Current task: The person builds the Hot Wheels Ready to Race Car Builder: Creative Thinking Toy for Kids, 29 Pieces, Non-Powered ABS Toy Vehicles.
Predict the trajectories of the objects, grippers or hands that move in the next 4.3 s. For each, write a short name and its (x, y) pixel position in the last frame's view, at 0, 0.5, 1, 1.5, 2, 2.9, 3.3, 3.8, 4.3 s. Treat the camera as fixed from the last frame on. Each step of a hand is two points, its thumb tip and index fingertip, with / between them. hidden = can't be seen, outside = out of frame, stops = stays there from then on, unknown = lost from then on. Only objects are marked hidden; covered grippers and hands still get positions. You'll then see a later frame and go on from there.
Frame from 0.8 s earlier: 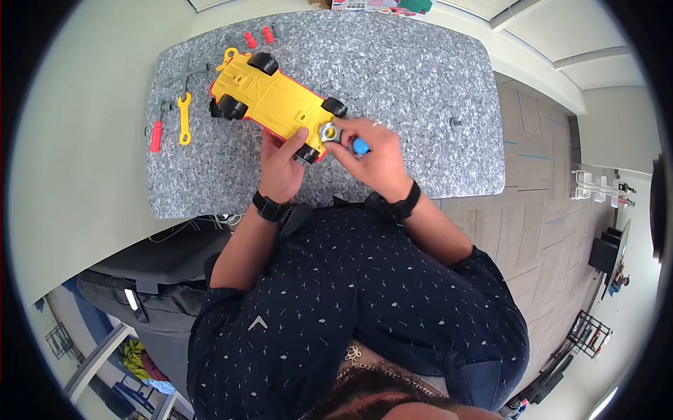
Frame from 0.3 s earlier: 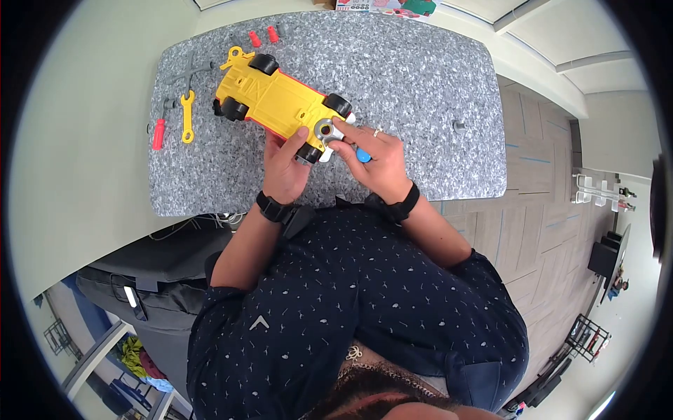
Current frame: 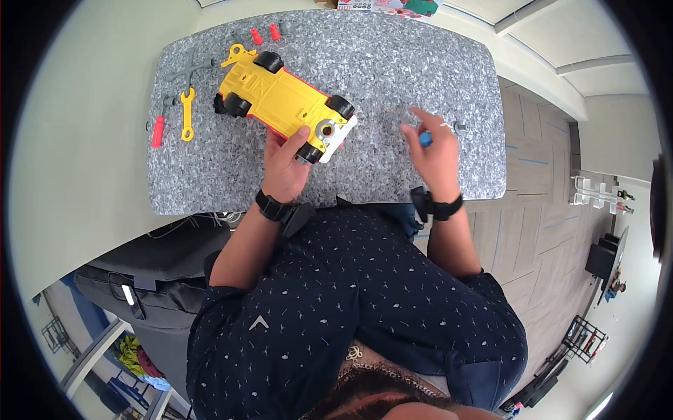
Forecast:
red and yellow toy car: (284, 103) (293, 103) (295, 105) (297, 104) (280, 105) (292, 107) (298, 106) stops
blue-handled screwdriver: (425, 139) (458, 134) (466, 113) (432, 127) (381, 168) (374, 169) (372, 150) (373, 136) (374, 147)
silver bumper piece with ring: (335, 136) (342, 141) (343, 144) (344, 146) (344, 164) (344, 164) (344, 160) (344, 154) (340, 163)
gray plastic screw: (461, 127) (462, 114) (458, 101) (372, 139) hidden hidden hidden hidden (349, 141)
left hand: (305, 131)/(296, 103) (313, 134)/(302, 104) (315, 136)/(305, 105) (320, 135)/(307, 105) (306, 132)/(293, 105) (310, 135)/(300, 108) (325, 142)/(311, 112) stops
right hand: (402, 131)/(414, 109) (442, 132)/(461, 117) (455, 111)/(467, 91) (404, 122)/(393, 115) (367, 169)/(371, 163) (365, 165)/(362, 160) (352, 148)/(351, 142) (354, 132)/(354, 115) (337, 158)/(337, 132)

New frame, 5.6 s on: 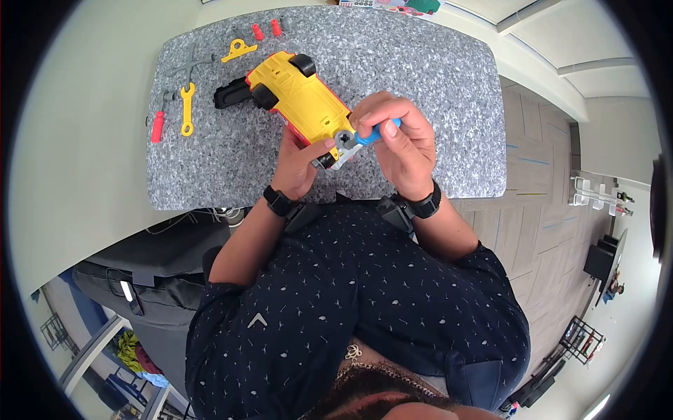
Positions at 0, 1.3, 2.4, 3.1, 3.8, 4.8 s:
red and yellow toy car: (303, 104) (301, 106) (304, 104) (296, 61) (337, 86) (342, 87)
blue-handled screwdriver: (376, 131) (365, 132) (368, 131) (431, 115) (409, 110) hidden
left hand: (333, 143)/(315, 111) (331, 143)/(313, 111) (334, 143)/(313, 109) (316, 117)/(286, 75) (307, 104)/(330, 79) (297, 111)/(291, 69)
right hand: (389, 126)/(363, 123) (361, 136)/(357, 96) (355, 142)/(357, 91) (419, 91)/(412, 78) (398, 104)/(401, 88) (406, 99)/(409, 80)

